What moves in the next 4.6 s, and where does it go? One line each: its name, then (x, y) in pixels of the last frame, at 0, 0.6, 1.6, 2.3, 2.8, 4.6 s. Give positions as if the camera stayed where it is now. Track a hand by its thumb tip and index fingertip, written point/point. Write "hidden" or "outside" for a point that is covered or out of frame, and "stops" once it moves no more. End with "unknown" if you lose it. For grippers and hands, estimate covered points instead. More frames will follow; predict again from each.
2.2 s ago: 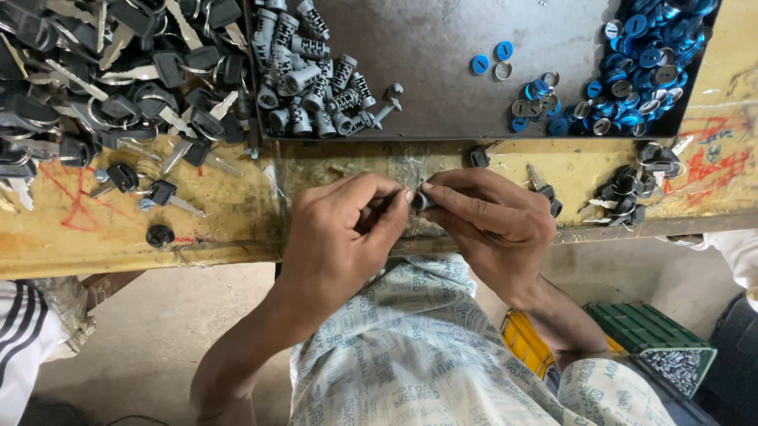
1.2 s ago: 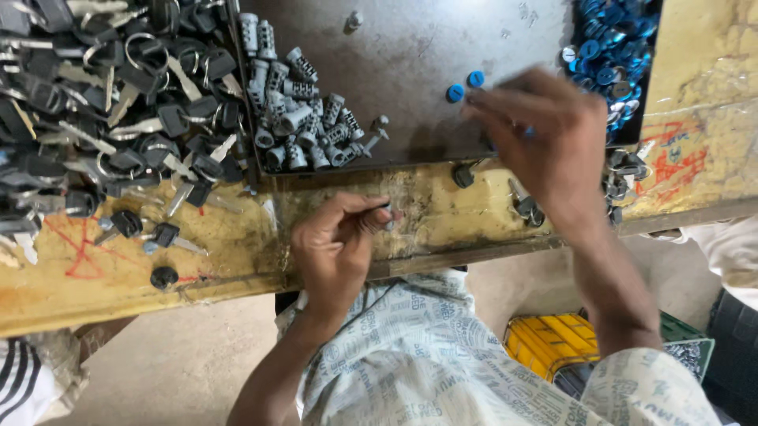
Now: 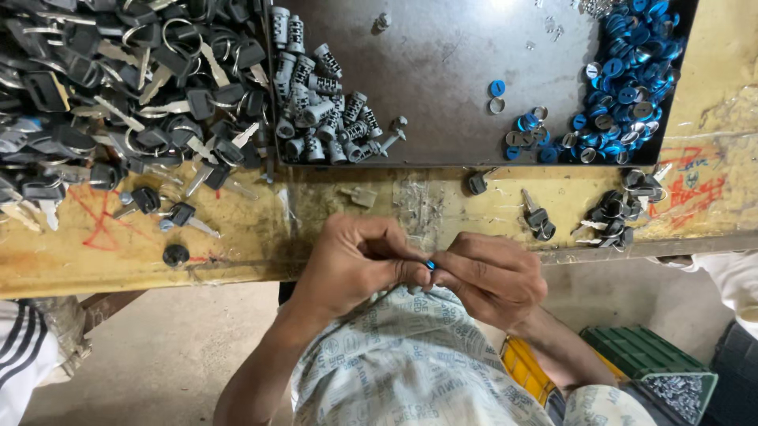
blue slotted lock cap: (430, 265) (429, 242) (378, 212) (420, 233) hidden hidden
black round lock part: (476, 183) (476, 183) (425, 204) hidden hidden hidden
left hand: (425, 274)/(422, 259) (436, 238)/(447, 233) (382, 216)/(389, 204) (416, 231)/(422, 234) (409, 216)/(417, 225) (388, 205)/(389, 204)
right hand: (431, 273)/(435, 252) (430, 253)/(439, 243) (434, 201)/(441, 187) (435, 224)/(442, 212) outside (488, 17)/(483, 17)

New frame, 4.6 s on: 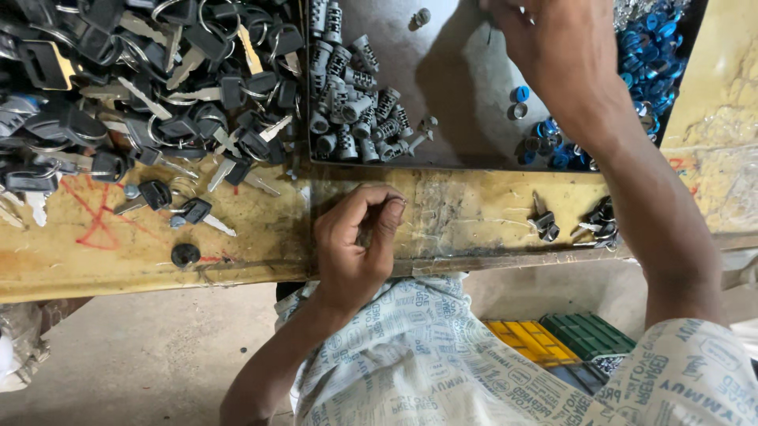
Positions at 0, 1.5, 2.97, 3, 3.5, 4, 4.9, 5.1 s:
tiny metal shutter piece: hidden (441, 221) (431, 216) (430, 216) (423, 196) hidden hidden hidden
left hand: (399, 202)/(398, 201) (438, 223)/(435, 226) (427, 220)/(426, 220) (426, 219)/(425, 220) (420, 197)/(416, 204) (396, 188)/(393, 193) (387, 179)/(387, 184) (383, 190)/(387, 195)
right hand: (505, 19)/(499, 18) (456, 221)/(449, 218) (449, 214)/(436, 210) (448, 213)/(435, 209) (433, 201)/(435, 191) outside outside outside/(498, 8)

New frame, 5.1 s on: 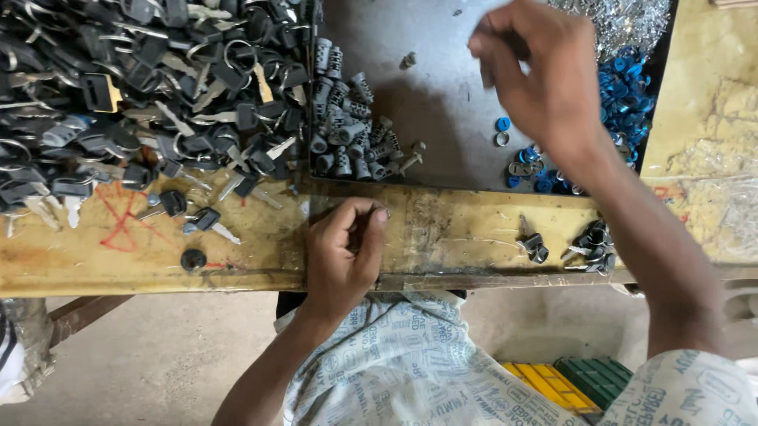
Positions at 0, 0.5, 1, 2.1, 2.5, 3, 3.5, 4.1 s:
tiny metal shutter piece: hidden (427, 259) (432, 259) (393, 216) (412, 233) (418, 238) hidden hidden
black plastic ring insert: hidden hidden hidden (402, 77) (429, 235) (427, 243) (435, 252) (406, 230)
left hand: (382, 214)/(386, 220) (413, 255)/(425, 250) (417, 260)/(428, 255) (388, 221)/(394, 225) (398, 231)/(409, 245) (415, 242)/(413, 250) (448, 267)/(432, 245) (411, 232)/(410, 228)
right hand: (475, 48)/(482, 60) (435, 257)/(454, 260) (434, 262)/(449, 264) (405, 95)/(403, 67) (435, 233)/(430, 211) (431, 253)/(436, 229) (428, 257)/(444, 240) (497, 108)/(514, 110)

